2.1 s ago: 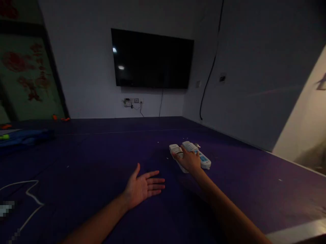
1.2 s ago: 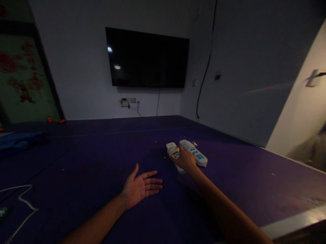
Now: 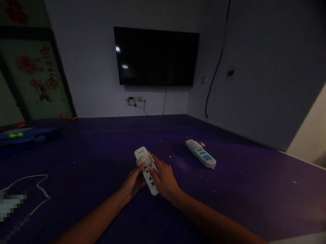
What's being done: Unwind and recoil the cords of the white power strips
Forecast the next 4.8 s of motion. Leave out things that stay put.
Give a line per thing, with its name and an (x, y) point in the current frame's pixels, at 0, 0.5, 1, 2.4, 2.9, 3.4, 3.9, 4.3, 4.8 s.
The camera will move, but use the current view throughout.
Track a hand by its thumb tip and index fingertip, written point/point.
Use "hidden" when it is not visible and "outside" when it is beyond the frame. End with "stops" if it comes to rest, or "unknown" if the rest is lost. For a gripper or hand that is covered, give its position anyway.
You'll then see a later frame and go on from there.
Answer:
white power strip with cord: (147, 171) (148, 172) (145, 173) (140, 179) (138, 177) (138, 170) (139, 159) (139, 162) (133, 169)
left hand: (145, 164)/(149, 165) (143, 165)/(147, 163) (139, 163)/(146, 162) (137, 166)/(150, 166) (133, 165)/(146, 164) (131, 160)/(144, 162) (138, 167)/(142, 163) (136, 166)/(142, 162) (130, 159)/(141, 166)
right hand: (149, 169)/(150, 157) (152, 163)/(151, 158) (150, 167)/(152, 171) (160, 160)/(161, 163) (154, 172)/(149, 170) (156, 163)/(154, 166) (160, 161)/(157, 163) (156, 168)/(156, 167) (153, 171)/(158, 172)

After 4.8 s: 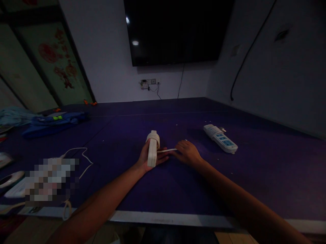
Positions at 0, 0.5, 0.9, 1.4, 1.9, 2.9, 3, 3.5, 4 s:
white power strip with cord: (153, 149) (159, 158) (158, 154) (156, 154) (156, 154) (157, 152) (157, 153) (155, 153) (151, 150)
left hand: (149, 140)/(159, 147) (146, 140)/(165, 148) (148, 140)/(161, 145) (157, 148)/(164, 148) (157, 148)/(163, 147) (155, 143)/(165, 148) (155, 143)/(166, 149) (155, 148)/(161, 147) (152, 146)/(157, 145)
right hand: (171, 152)/(175, 153) (178, 146)/(181, 146) (182, 142)/(185, 143) (183, 141)/(185, 141) (168, 152)/(165, 148) (179, 141)/(177, 140) (179, 141)/(178, 139) (178, 141)/(177, 139) (173, 149)/(173, 151)

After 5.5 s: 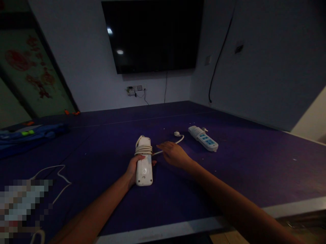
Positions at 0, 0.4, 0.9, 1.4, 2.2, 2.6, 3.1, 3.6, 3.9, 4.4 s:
left hand: (145, 158)/(152, 156) (144, 156)/(151, 155) (141, 149)/(152, 153) (138, 149)/(146, 152) unknown
right hand: (163, 153)/(156, 147) (155, 158)/(153, 151) (162, 147)/(161, 148) (161, 153)/(167, 157) (159, 156)/(154, 155) (166, 149)/(158, 146) (170, 143)/(165, 142) (169, 145)/(168, 147) (158, 159)/(153, 157) (160, 150)/(159, 151)

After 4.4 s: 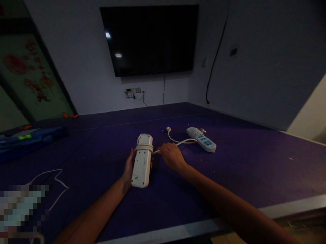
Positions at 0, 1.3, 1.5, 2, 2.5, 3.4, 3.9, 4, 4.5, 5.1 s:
white power strip with cord: (143, 161) (140, 160) (143, 160) (138, 159) (139, 160) (146, 171) (139, 163) (140, 163) (143, 165) (146, 172)
left hand: (135, 150)/(149, 155) (133, 150)/(148, 154) (138, 151)/(149, 155) (137, 154)/(144, 153) (137, 155)/(145, 155) (145, 164)/(156, 172) (137, 157)/(147, 158) (137, 157)/(148, 159) (142, 162)/(153, 165) (144, 169)/(155, 176)
right hand: (159, 153)/(158, 153) (162, 148)/(161, 149) (164, 147)/(162, 146) (159, 153)/(159, 154) (161, 157)/(158, 153) (167, 143)/(163, 143) (170, 148)/(165, 142) (169, 150)/(164, 147) (167, 147)/(159, 136) (168, 141)/(170, 141)

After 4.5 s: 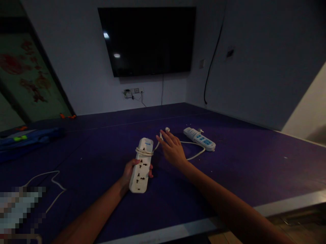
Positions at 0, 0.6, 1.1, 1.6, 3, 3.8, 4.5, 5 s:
white power strip with cord: (142, 165) (145, 173) (138, 163) (141, 164) (139, 164) (136, 148) (124, 157) (127, 160)
left hand: (140, 162)/(151, 166) (143, 169)/(154, 176) (136, 159)/(146, 159) (138, 161)/(148, 163) (137, 160)/(149, 152) (135, 158)/(134, 144) (122, 164)/(133, 152) (124, 161)/(135, 154)
right hand: (165, 147)/(158, 137) (166, 141)/(169, 141) (173, 142)/(175, 145) (166, 149)/(157, 138) (172, 146)/(174, 148) (192, 130)/(190, 130) (189, 131)/(188, 130) (185, 128)/(186, 122)

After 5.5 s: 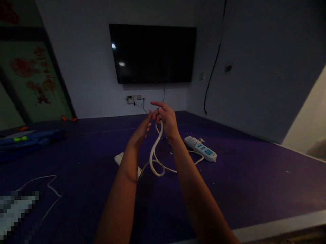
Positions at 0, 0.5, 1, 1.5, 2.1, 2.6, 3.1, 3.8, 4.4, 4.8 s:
white power strip with cord: (127, 165) (127, 165) (127, 165) (127, 165) (127, 165) (127, 165) (133, 165) (134, 167) (136, 169) (137, 169)
left hand: (147, 114)/(155, 118) (157, 132)/(163, 135) (146, 112)/(141, 105) (150, 110)/(139, 98) (164, 130)/(165, 135) (169, 129)/(164, 134) (123, 112)/(129, 110) (117, 106)/(124, 107) (131, 108)/(126, 105) (128, 108)/(124, 105)
right hand: (160, 108)/(153, 104) (168, 111)/(164, 107) (152, 134)/(157, 102) (150, 144)/(149, 142) (163, 116)/(162, 114) (163, 111)/(166, 110) (151, 148)/(145, 138) (140, 147)/(141, 150) (136, 154)/(135, 152) (136, 150)/(136, 151)

